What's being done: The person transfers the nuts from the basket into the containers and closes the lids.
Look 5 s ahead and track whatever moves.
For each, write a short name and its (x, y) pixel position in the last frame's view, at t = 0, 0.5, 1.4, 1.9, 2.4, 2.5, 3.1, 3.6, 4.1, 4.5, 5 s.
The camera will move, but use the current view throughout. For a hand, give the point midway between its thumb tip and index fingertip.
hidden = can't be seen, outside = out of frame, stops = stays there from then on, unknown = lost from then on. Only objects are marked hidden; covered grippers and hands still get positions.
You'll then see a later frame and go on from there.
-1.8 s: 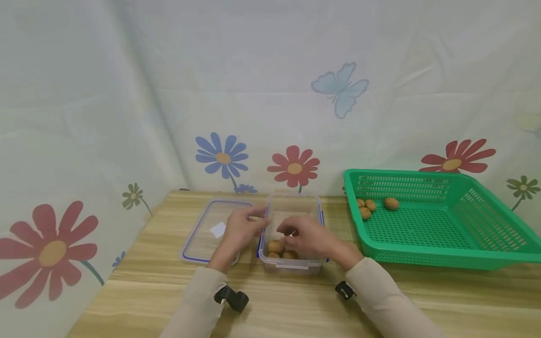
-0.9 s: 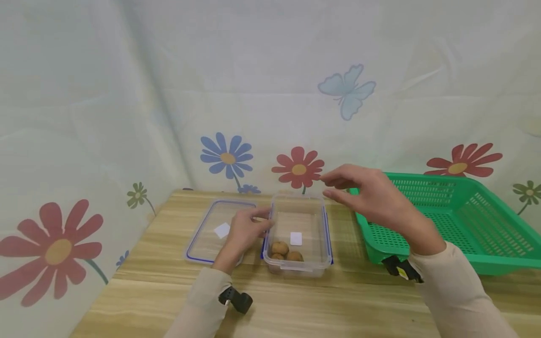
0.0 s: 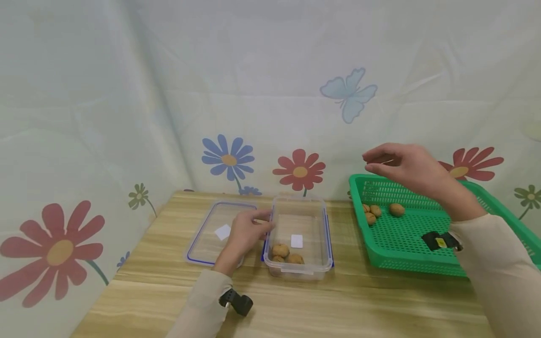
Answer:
brown walnut: (397, 209) (397, 209) (397, 209) (397, 209) (393, 211) (392, 211) (386, 192) (378, 173) (367, 168) (357, 176) (340, 189)
right hand: (358, 166) (378, 166) (387, 195) (388, 204) (386, 207) (385, 208) (378, 191) (371, 173) (363, 169) (353, 177) (337, 190)

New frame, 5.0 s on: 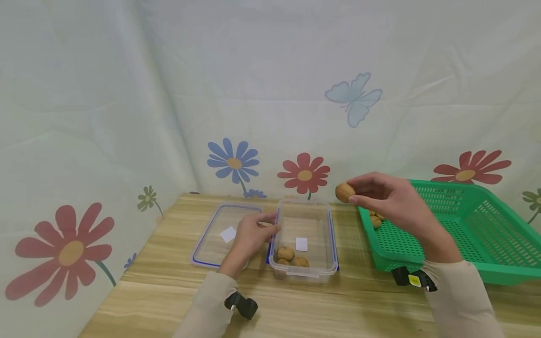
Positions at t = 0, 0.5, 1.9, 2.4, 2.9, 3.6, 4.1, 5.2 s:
brown walnut: (345, 192) (340, 198) (307, 240) (304, 249) (302, 252) stops
right hand: (342, 193) (336, 198) (301, 238) (298, 246) (296, 248) (296, 247) (303, 230) (361, 176)

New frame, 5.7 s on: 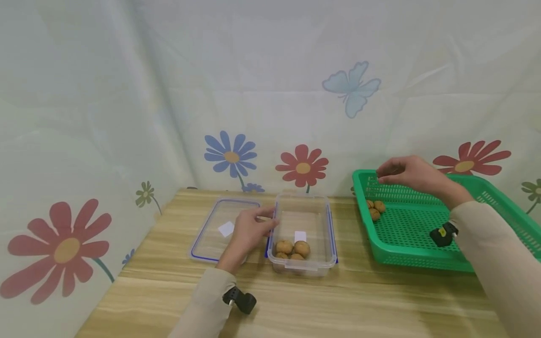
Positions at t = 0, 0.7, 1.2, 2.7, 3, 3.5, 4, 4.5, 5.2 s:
brown walnut: (380, 207) (380, 207) (379, 205) (377, 193) (377, 183) (373, 174) (360, 185) (346, 204) (327, 229)
right hand: (370, 177) (373, 192) (372, 201) (368, 192) (368, 182) (365, 175) (354, 187) (339, 206) (319, 228)

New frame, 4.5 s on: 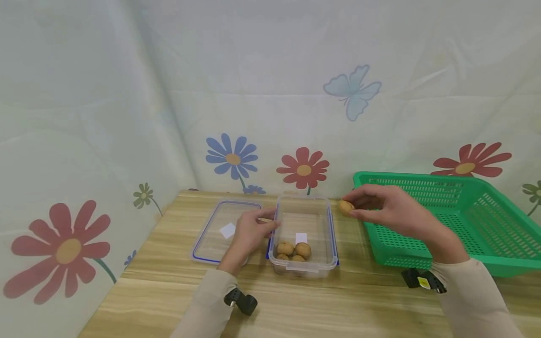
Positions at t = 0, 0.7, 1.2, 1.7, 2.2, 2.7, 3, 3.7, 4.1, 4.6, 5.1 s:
brown walnut: (347, 207) (328, 232) (323, 245) (319, 253) (319, 257) hidden hidden hidden hidden hidden hidden
right hand: (340, 209) (320, 230) (315, 245) (312, 251) (311, 255) (312, 254) (312, 251) (329, 221) (348, 193) (361, 183) (364, 190)

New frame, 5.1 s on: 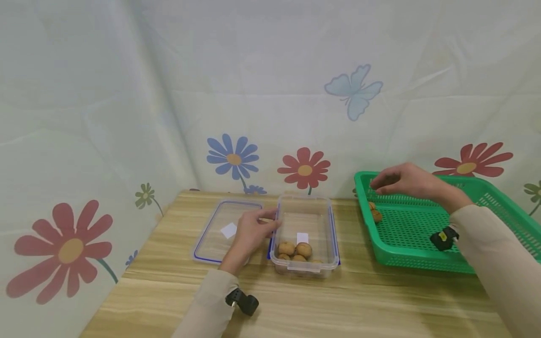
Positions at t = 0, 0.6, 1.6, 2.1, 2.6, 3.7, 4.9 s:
brown walnut: (376, 216) (376, 216) (377, 218) (378, 220) (378, 221) (374, 184) (331, 221)
right hand: (365, 190) (369, 201) (366, 215) (367, 213) (366, 217) (367, 182) (326, 219)

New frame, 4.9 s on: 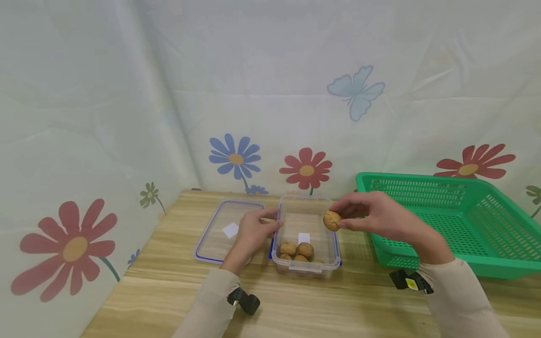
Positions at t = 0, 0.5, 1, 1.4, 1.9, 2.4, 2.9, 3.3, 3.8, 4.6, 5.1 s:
brown walnut: (332, 221) (326, 237) (324, 243) (324, 246) (323, 249) (319, 244) stops
right hand: (328, 218) (319, 234) (316, 242) (316, 244) (316, 246) (325, 222) (355, 189) (365, 177) (365, 180) (367, 197) (364, 204)

